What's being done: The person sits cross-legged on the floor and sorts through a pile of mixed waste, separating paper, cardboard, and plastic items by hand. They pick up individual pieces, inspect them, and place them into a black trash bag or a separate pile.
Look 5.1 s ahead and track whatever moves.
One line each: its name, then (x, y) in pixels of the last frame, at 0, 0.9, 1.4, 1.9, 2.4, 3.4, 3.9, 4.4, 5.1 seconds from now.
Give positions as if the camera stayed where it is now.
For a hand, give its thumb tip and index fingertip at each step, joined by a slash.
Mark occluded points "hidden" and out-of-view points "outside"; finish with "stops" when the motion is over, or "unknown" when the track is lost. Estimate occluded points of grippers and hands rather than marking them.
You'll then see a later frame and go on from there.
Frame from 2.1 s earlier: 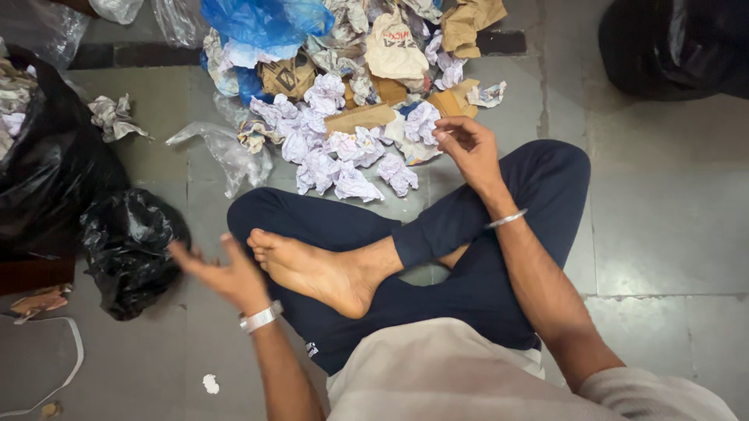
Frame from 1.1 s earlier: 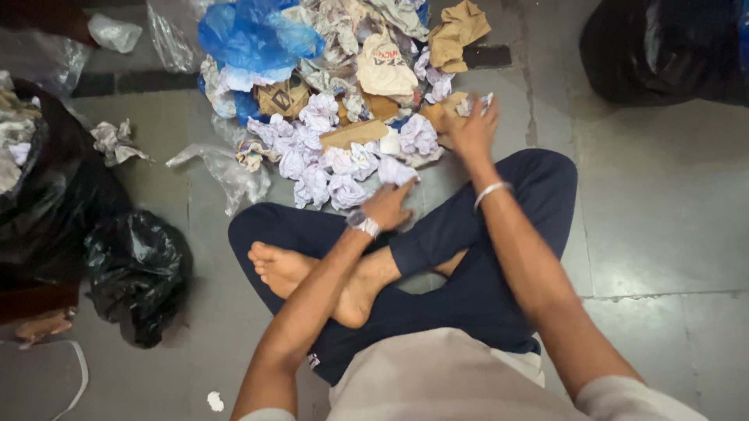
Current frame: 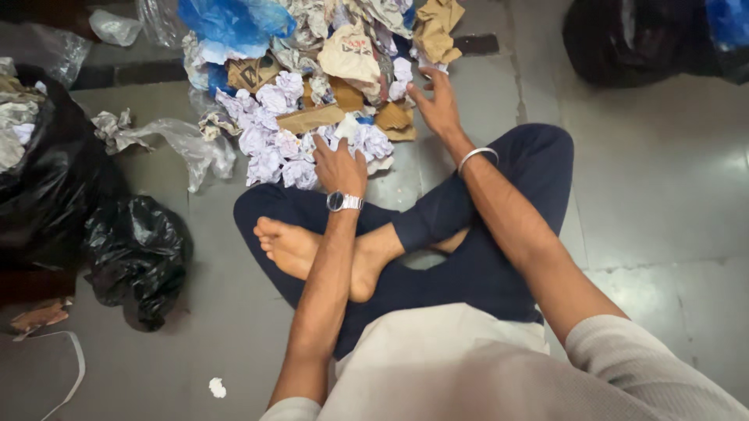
large black trash bag full of waste: (655, 41) (655, 41) (655, 41) outside outside (578, 11) outside stops
crumpled white paper ball: (351, 143) (349, 110) stops
crumpled yellow and red printed newspaper: hidden hidden hidden hidden hidden hidden hidden (533, 36) (582, 19)
left hand: (359, 152)/(343, 139) (425, 136)/(422, 117) (457, 89)/(459, 67) (455, 77)/(456, 57) (460, 71)/(450, 60) (459, 66)/(453, 55) (457, 59)/(451, 49) stops
right hand: (408, 88)/(421, 69) (435, 86)/(440, 70) outside outside (493, 35)/(507, 44) (568, 41)/(565, 21) (520, 60)/(518, 34) (538, 43)/(566, 6) (576, 39)/(593, 13)

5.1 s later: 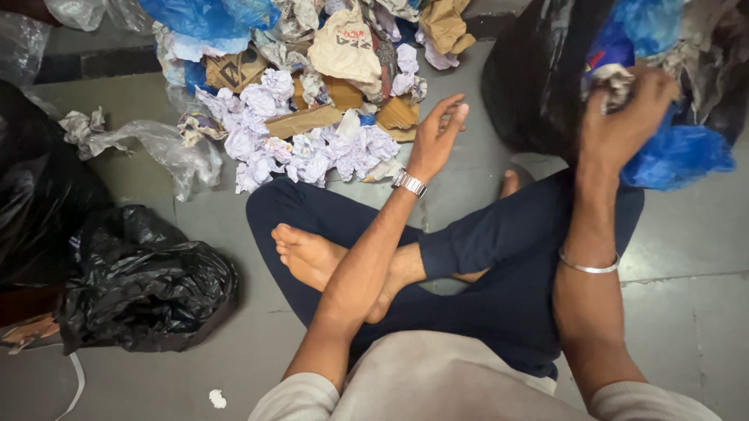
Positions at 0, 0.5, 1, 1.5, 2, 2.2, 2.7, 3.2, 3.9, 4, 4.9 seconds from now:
crumpled yellow and red printed newspaper: (613, 84) (642, 85) (574, 90) (399, 92) (417, 80) (437, 43) (437, 23) (448, 32) stops
blue JIVA notebook cover: (606, 55) (606, 55) (606, 55) (606, 55) (606, 55) (606, 55) (606, 55) (606, 55) (606, 55) (588, 57) (664, 45)
left hand: (464, 111)/(461, 97) (460, 107)/(459, 92) (431, 95)/(448, 79) (392, 82)/(390, 75) (414, 83)/(364, 57) (404, 82)/(355, 56) (410, 81)/(366, 54) (437, 100)/(405, 67) (434, 99)/(416, 70) stops
right hand: (603, 102)/(626, 78) (652, 90)/(674, 71) (588, 95)/(602, 81) (423, 120)/(445, 76) (436, 97)/(437, 88) (454, 53)/(472, 38) (400, 35)/outside (656, 46)/(673, 36) (587, 76)/(630, 61) (602, 70)/(635, 54) outside/(729, 22)

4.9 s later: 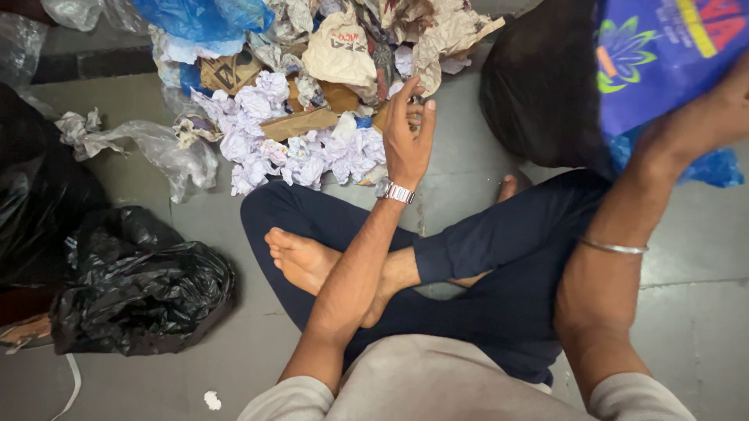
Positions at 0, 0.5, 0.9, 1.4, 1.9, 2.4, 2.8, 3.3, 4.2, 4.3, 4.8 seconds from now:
blue JIVA notebook cover: (667, 58) (649, 81) (440, 129) (416, 85) (367, 84) (350, 95) (352, 91) (360, 88) stops
thin blue plastic bag: (623, 43) (623, 43) (623, 43) (623, 43) (623, 43) (623, 43) (632, 38) (507, 56) (424, 81) (429, 86) (395, 75)
left hand: (431, 103)/(417, 76) (429, 103)/(417, 78) (379, 95)/(405, 90) (356, 83)/(343, 85) (348, 94)/(310, 71) (413, 104)/(379, 73) (405, 95)/(373, 70) (404, 90)/(418, 74) (417, 92)/(392, 70) (422, 99)/(399, 73) (375, 99)/(364, 78)
right hand: outside/(731, 31) outside (500, 90)/(493, 82) (482, 76)/(485, 61) (523, 68)/(529, 51) (605, 88)/(641, 39) (635, 65)/(647, 42) (519, 98)/(525, 86) (450, 113)/(450, 94) (446, 117)/(446, 94) (429, 124)/(437, 91)

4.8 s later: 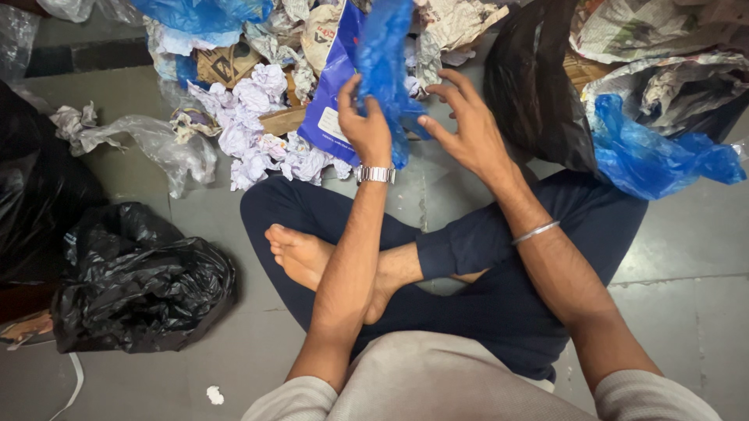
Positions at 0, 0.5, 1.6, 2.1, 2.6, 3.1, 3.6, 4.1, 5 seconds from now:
thin blue plastic bag: (387, 72) (257, 64) (219, 118) stops
crumpled grey-white newspaper piece: (667, 89) (667, 89) (667, 89) (644, 65) (612, 95) (432, 119) (436, 104) (436, 94) (381, 64)
left hand: (368, 97)/(357, 76) (267, 111)/(228, 91) (394, 97)/(369, 63) (403, 97)/(386, 68) (423, 96)/(418, 76) (393, 84)/(432, 76) (402, 85)/(399, 58) (439, 101)/(433, 74) (378, 74)/(347, 49)
right hand: (423, 121)/(430, 88) (429, 113)/(433, 84) (659, 62)/(698, 32) (602, 92)/(604, 78) (611, 96)/(632, 112) (444, 116)/(460, 104) (458, 109)/(456, 99) (443, 109)/(442, 100) (418, 123)/(415, 98)

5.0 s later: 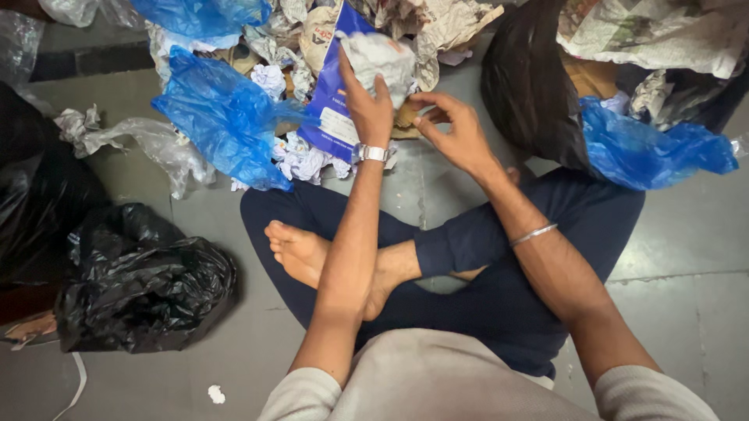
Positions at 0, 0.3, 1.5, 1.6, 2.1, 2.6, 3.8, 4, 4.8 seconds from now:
crumpled grey-white newspaper piece: (380, 64) (383, 46) (377, 57) stops
large torn brown cardboard piece: (590, 77) (590, 77) (590, 77) (591, 79) (633, 66) (673, 56) (398, 60) (333, 62) (281, 57)
crumpled newspaper sheet with colour print: (650, 35) (650, 35) (650, 35) (650, 35) (650, 35) (650, 35) (650, 35) (650, 35) (585, 86)
left hand: (377, 75)/(346, 50) (416, 101)/(407, 67) (434, 96)/(412, 62) (433, 95)/(411, 60) (429, 92)/(408, 60) (427, 90)/(412, 62) (371, 78)/(361, 77) (318, 70)/(300, 65) (310, 81)/(257, 65)
right hand: (418, 123)/(414, 98) (425, 119)/(420, 99) (571, 73)/(615, 41) (570, 77)/(626, 32) (668, 39)/(720, 10) (742, 94)/(726, 77) (436, 101)/(456, 48) (430, 110)/(441, 63) (585, 51)/(586, 35)

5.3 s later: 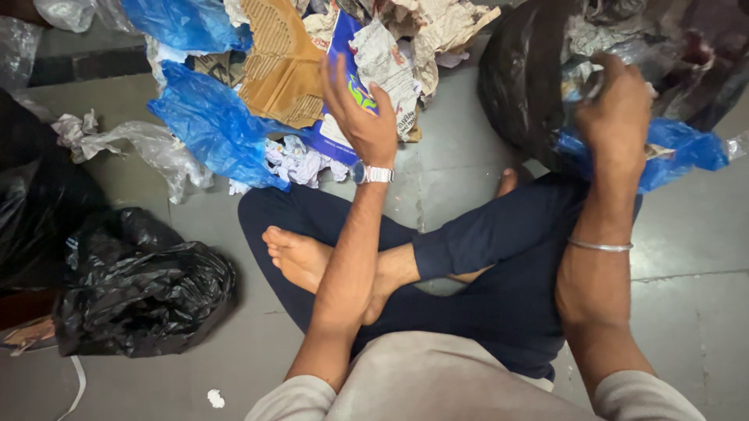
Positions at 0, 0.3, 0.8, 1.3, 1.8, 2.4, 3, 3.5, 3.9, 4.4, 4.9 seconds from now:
crumpled newspaper sheet with colour print: (591, 84) (622, 52) (449, 89) (437, 97) (434, 55) (421, 60) stops
crumpled newspaper with dark red print: (695, 51) (695, 51) (695, 51) (695, 51) (695, 51) (695, 51) (703, 39) (687, 95) (483, 86) (416, 73) (397, 73)
crumpled lavender-white paper wad: hidden hidden (584, 103) (584, 103) (584, 103) (584, 103) (588, 80) (619, 46) (428, 147) (419, 151) (419, 151)
left hand: (372, 87)/(340, 55) (424, 91)/(418, 69) (428, 101)/(439, 79) (414, 99)/(402, 70) (427, 105)/(428, 84) (441, 103)/(427, 80) (436, 98)/(424, 78) (440, 95)/(432, 79) (428, 103)/(439, 80) (395, 82)/(386, 76) (374, 76)/(367, 80)
right hand: (584, 99)/(600, 57) (613, 69)/(621, 61) (463, 102)/(471, 95) (471, 80)/(491, 56) (469, 86)/(489, 51) (590, 89)/(641, 44) (624, 90)/(621, 63) (659, 64)/(677, 56) (444, 135)/(433, 110) (426, 130)/(453, 74) (443, 143)/(460, 117)

